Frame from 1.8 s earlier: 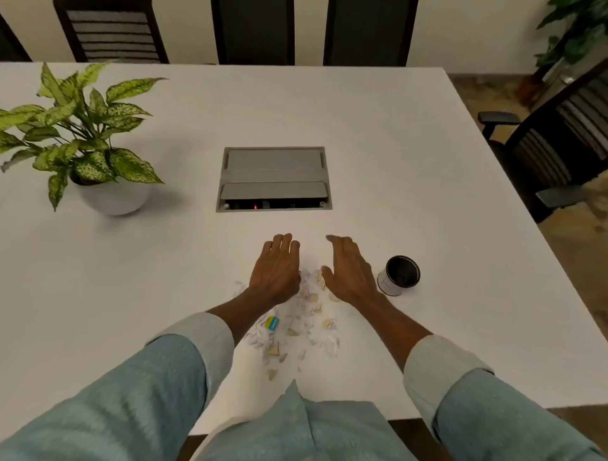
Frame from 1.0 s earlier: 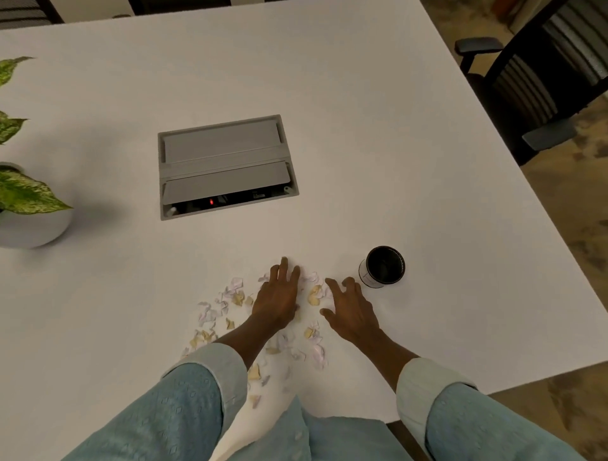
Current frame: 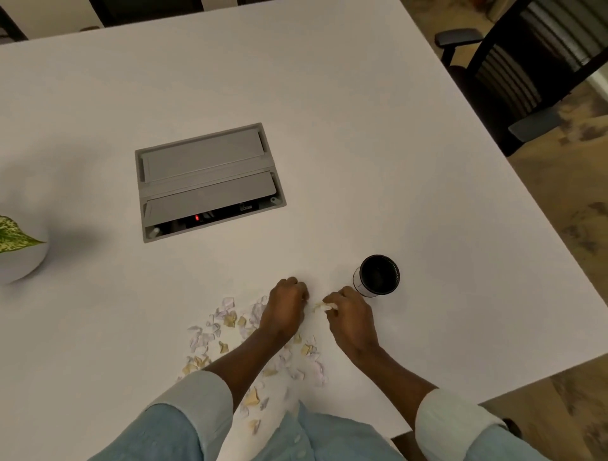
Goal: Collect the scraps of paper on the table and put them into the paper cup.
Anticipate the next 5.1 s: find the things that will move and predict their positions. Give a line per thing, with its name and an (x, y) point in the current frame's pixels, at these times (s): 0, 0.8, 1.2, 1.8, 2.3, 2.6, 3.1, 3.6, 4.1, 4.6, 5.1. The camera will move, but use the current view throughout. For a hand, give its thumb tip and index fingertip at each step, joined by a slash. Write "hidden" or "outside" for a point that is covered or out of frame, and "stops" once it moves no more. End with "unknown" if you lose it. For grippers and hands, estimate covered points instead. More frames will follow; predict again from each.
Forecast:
crumpled paper scraps: (325, 307) (382, 275) (252, 333) (252, 333) (297, 339) (314, 337) (398, 285) (266, 340) stops
left hand: (297, 299)/(305, 298) (371, 274)/(379, 267) (335, 285)/(338, 274) (286, 353)/(279, 303) (278, 351)/(285, 333) (287, 336)/(294, 335) (361, 276)/(363, 272) (354, 273)/(350, 258) (287, 309)/(273, 274) (285, 315)/(272, 274) (289, 316)/(273, 275)
right hand: (332, 305)/(325, 301) (390, 275)/(394, 264) (379, 277)/(380, 270) (309, 378)/(307, 332) (321, 345)/(316, 341) (332, 331)/(331, 329) (394, 275)/(396, 269) (398, 272)/(395, 266) (340, 299)/(331, 279) (337, 305)/(336, 283) (355, 355)/(348, 342)

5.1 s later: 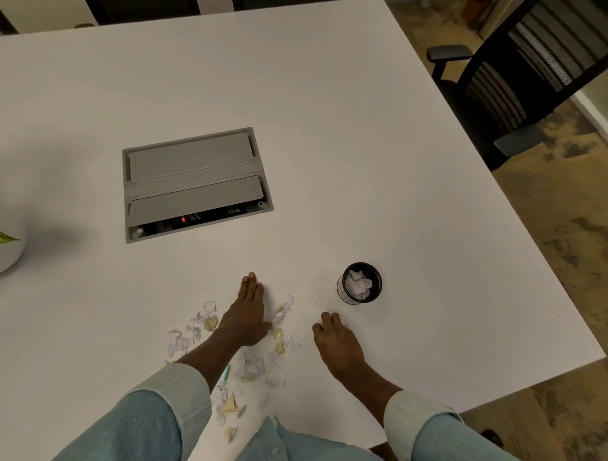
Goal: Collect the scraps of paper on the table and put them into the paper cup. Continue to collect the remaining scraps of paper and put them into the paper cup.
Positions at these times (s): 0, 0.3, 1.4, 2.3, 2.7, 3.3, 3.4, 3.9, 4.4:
crumpled paper scraps: (237, 350) (237, 350) (237, 350) (264, 355) (290, 339) (363, 281) (365, 279) (196, 349) (196, 349)
left hand: (270, 322)/(255, 279) (269, 323)/(255, 279) (277, 342)/(263, 324) (271, 376)/(270, 356) (280, 347)/(278, 346) (354, 285)/(353, 281) (358, 284)/(355, 277) (298, 292)/(297, 289) (248, 349)/(262, 307)
right hand: (335, 363)/(328, 349) (334, 332)/(325, 329) (293, 328)/(303, 299) (282, 330)/(281, 323) (308, 316)/(306, 315) (373, 282)/(370, 276) (382, 284)/(375, 275) (347, 299)/(345, 298) (292, 377)/(302, 335)

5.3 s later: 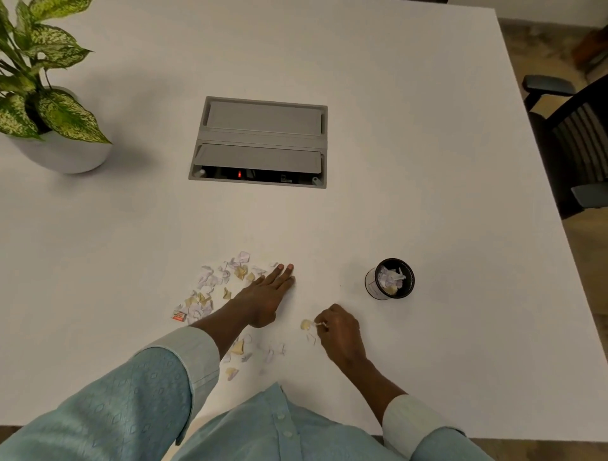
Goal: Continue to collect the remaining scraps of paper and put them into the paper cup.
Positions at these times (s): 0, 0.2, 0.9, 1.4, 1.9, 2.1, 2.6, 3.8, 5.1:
crumpled paper scraps: (223, 290) (223, 290) (223, 290) (223, 290) (223, 290) (223, 290) (223, 290) (223, 290) (253, 331)
left hand: (266, 305)/(290, 271) (266, 305)/(291, 272) (269, 308)/(293, 275) (268, 309)/(291, 275) (268, 312)/(290, 276) (267, 312)/(290, 276) (269, 310)/(291, 277) (248, 360)/(228, 325) (246, 345)/(247, 339)
right hand: (321, 322)/(318, 321) (348, 303)/(344, 298) (363, 292)/(359, 287) (308, 346)/(330, 306) (300, 337)/(300, 332) (310, 338)/(308, 336) (372, 283)/(372, 277) (276, 370)/(289, 331) (298, 328)/(300, 327)

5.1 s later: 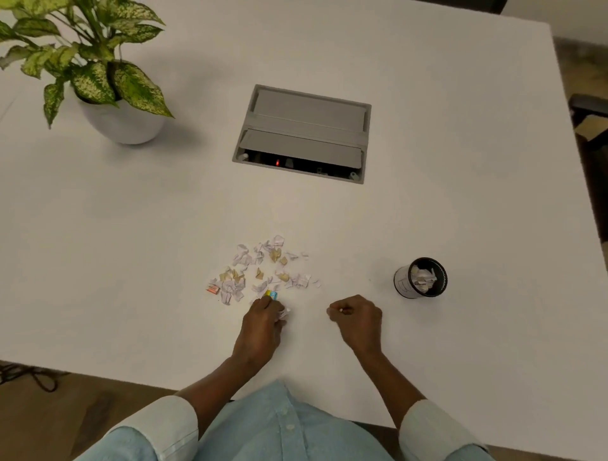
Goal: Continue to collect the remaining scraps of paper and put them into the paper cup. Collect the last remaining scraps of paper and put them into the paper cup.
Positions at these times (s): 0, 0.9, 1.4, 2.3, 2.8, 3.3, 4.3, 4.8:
crumpled paper scraps: (283, 312) (431, 274) (263, 270) (263, 270) (277, 281) (316, 287) (433, 278) (257, 267)
blue and yellow paper scrap: (272, 296) (272, 296) (272, 296) (273, 299) (273, 294) (295, 292) (420, 277) hidden
left hand: (278, 322)/(279, 317) (432, 277)/(427, 266) (377, 277)/(378, 279) (277, 310)/(269, 274) (270, 297)/(273, 288) (295, 301)/(296, 285) (422, 278)/(421, 266) (339, 308)/(341, 265)
right hand: (329, 314)/(332, 312) (449, 282)/(446, 274) (431, 276)/(422, 270) (298, 300)/(304, 268) (291, 291)/(290, 281) (335, 288)/(329, 286) (446, 284)/(449, 274) (411, 290)/(422, 272)

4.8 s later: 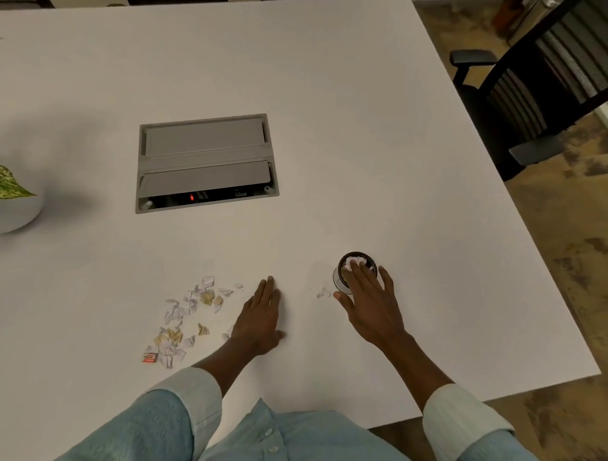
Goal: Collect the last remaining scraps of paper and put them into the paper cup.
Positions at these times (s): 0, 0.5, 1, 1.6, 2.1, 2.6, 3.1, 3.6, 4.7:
crumpled paper scraps: (190, 318) (190, 318) (190, 318) (190, 318) (190, 318) (190, 318) (190, 318) (190, 318) (189, 334)
left hand: (285, 330)/(274, 285) (273, 339)/(273, 287) (273, 338)/(274, 286) (273, 340)/(273, 286) (272, 338)/(273, 286) (271, 335)/(272, 284) (273, 328)/(270, 291) (191, 371)/(187, 354) (173, 369)/(176, 351)
right hand: (340, 291)/(348, 268) (340, 279)/(345, 272) (339, 279)/(347, 287) (324, 321)/(313, 299) (330, 326)/(319, 316) (345, 273)/(342, 274) (353, 274)/(346, 268) (245, 371)/(251, 335) (221, 368)/(221, 371)

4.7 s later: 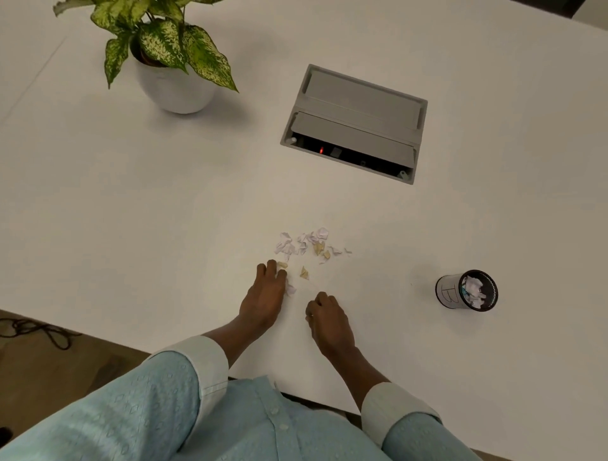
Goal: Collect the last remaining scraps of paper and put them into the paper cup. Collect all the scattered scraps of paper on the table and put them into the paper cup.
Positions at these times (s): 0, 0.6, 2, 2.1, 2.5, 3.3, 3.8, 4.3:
crumpled paper scraps: (295, 271) (337, 277) (317, 252) (317, 252) (317, 252) (308, 245) (311, 260) (374, 279)
left hand: (273, 293)/(280, 280) (340, 281)/(336, 278) (448, 286)/(446, 284) (421, 283)/(419, 284) (312, 285)/(308, 278) (302, 279)/(297, 248) (292, 274)/(296, 274) (350, 276)/(353, 276)
right hand: (314, 313)/(312, 316) (372, 310)/(374, 308) (492, 293)/(492, 288) (464, 291)/(464, 285) (354, 298)/(365, 280) (324, 265)/(317, 237) (335, 270)/(326, 263) (390, 288)/(400, 285)

